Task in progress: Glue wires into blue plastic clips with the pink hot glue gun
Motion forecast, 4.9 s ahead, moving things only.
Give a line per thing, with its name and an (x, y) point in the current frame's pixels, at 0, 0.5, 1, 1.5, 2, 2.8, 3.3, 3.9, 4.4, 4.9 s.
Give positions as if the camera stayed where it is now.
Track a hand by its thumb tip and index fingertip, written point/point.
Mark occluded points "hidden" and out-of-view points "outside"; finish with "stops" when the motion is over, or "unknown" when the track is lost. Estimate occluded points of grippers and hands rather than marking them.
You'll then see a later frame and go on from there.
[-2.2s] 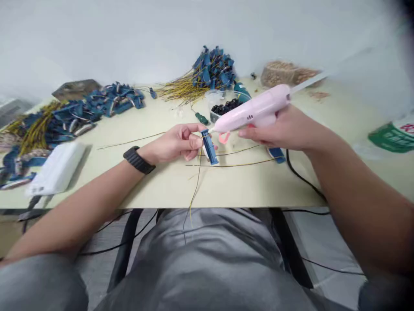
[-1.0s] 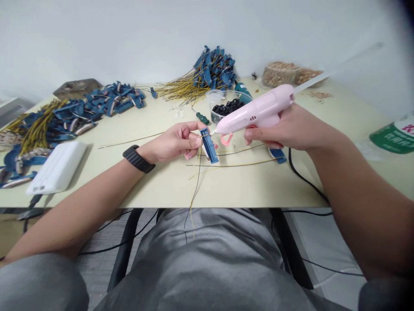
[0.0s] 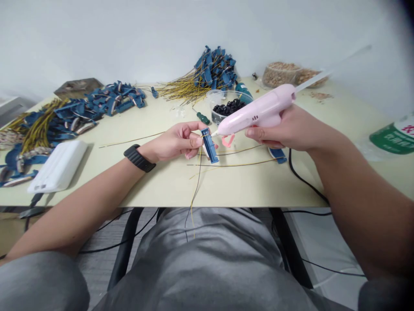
pink hot glue gun: (265, 108) (267, 105) (270, 95) (263, 93) (208, 87) (190, 109) (192, 110) stops
blue plastic clip with wires: (210, 146) (210, 146) (209, 143) (200, 129) (134, 65) (149, 90) (156, 100) (184, 135) (189, 138) (194, 139)
left hand: (209, 142)/(206, 138) (209, 141)/(206, 138) (207, 139)/(204, 134) (196, 123)/(195, 120) (123, 53)/(128, 75) unknown
right hand: (234, 140)/(254, 131) (234, 141)/(255, 130) (239, 117)/(249, 117) (237, 110)/(250, 117) (193, 102)/(199, 106) (184, 117)/(182, 121) (186, 124)/(185, 120) (199, 119)/(204, 99) (208, 104)/(206, 108) (206, 108)/(214, 108)

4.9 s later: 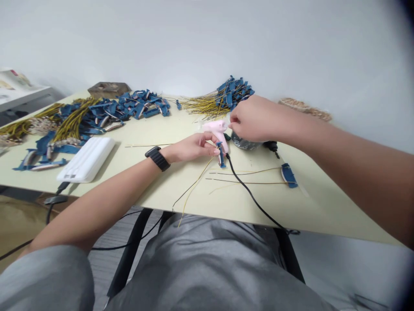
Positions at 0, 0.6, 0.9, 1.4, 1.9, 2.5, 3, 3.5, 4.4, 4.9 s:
right hand: (231, 129)/(241, 130) (230, 130)/(241, 129) (232, 129)/(239, 134) (233, 127)/(238, 135) (231, 127)/(237, 134) (230, 129)/(236, 135) (228, 128)/(234, 135) (228, 128)/(234, 135) (228, 122)/(236, 126) (241, 142)/(241, 153)

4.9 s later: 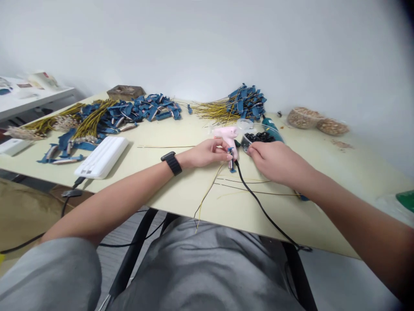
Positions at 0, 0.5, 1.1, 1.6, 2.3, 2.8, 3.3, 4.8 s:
pink hot glue gun: (227, 135) (226, 135) (227, 130) (248, 96) (228, 117) stops
blue plastic clip with wires: (232, 160) (210, 141) (200, 141) (189, 141) (198, 117) (208, 124) (207, 126) (209, 130)
left hand: (237, 158)/(234, 157) (211, 140)/(211, 135) (199, 138)/(201, 135) (188, 131)/(195, 130) (195, 106)/(195, 119) (207, 118)/(207, 125) (208, 119)/(205, 127) (208, 124)/(208, 130)
right hand: (252, 150)/(251, 160) (228, 149)/(231, 153) (225, 143)/(222, 145) (242, 115)/(240, 125) (221, 128)/(226, 135) (224, 131)/(226, 135) (226, 132)/(228, 135) (220, 132)/(229, 131)

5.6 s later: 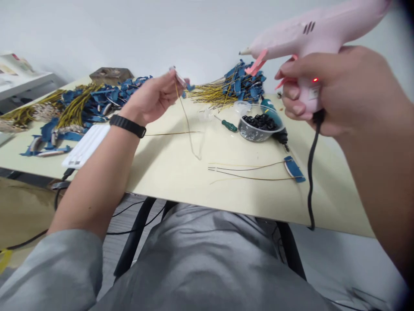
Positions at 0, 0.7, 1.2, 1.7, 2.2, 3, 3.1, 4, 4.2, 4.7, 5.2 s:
pink hot glue gun: (316, 41) (277, 127) (277, 133) (273, 136) (271, 136) stops
blue plastic clip with wires: (182, 80) (209, 143) (209, 150) (210, 151) stops
left hand: (174, 70)/(176, 90) (212, 135)/(213, 134) (211, 143)/(211, 140) (212, 148)/(213, 142) (218, 146)/(213, 142) (214, 147)/(215, 144) stops
right hand: (259, 80)/(277, 82) (250, 142)/(252, 139) (250, 149)/(250, 157) (248, 153)/(253, 153) (249, 153)/(256, 156) (244, 154)/(256, 160) (243, 154)/(255, 161) (242, 159)/(254, 158) (240, 158)/(256, 160) (244, 159)/(257, 164) (243, 156)/(260, 164)

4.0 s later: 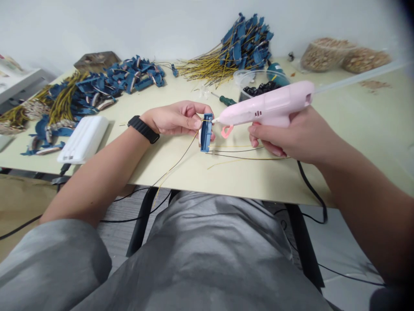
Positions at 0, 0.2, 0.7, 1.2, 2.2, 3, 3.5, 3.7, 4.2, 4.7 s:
right hand: (241, 137)/(254, 134) (238, 136)/(257, 137) (242, 137)/(258, 141) (241, 134)/(262, 141) (243, 135)/(261, 141) (244, 138)/(258, 143) (249, 136)/(260, 144) (248, 136)/(258, 142) (248, 136)/(256, 139) (246, 138)/(253, 144)

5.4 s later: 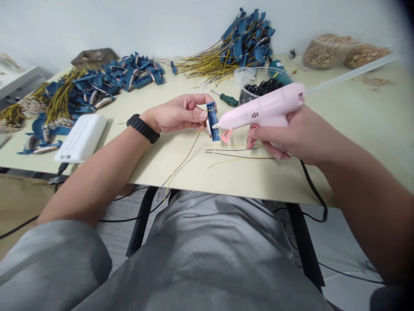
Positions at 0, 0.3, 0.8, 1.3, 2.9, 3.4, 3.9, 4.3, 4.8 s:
pink hot glue gun: (267, 109) (266, 111) (270, 108) (272, 106) (401, 92) (388, 98) stops
blue plastic clip with wires: (213, 122) (213, 120) (213, 121) (212, 119) (197, 127) (188, 131) (194, 132) (199, 132) (212, 124)
left hand: (211, 113)/(212, 111) (210, 112)/(211, 110) (211, 114)/(212, 111) (208, 113)/(211, 109) (192, 117)/(203, 116) (182, 123)/(195, 120) (188, 123)/(197, 119) (196, 124)/(204, 123) (209, 118)/(214, 125)
right hand: (245, 137)/(251, 143) (242, 139)/(253, 140) (244, 138)/(254, 141) (250, 136)/(257, 139) (339, 120)/(348, 127) unknown

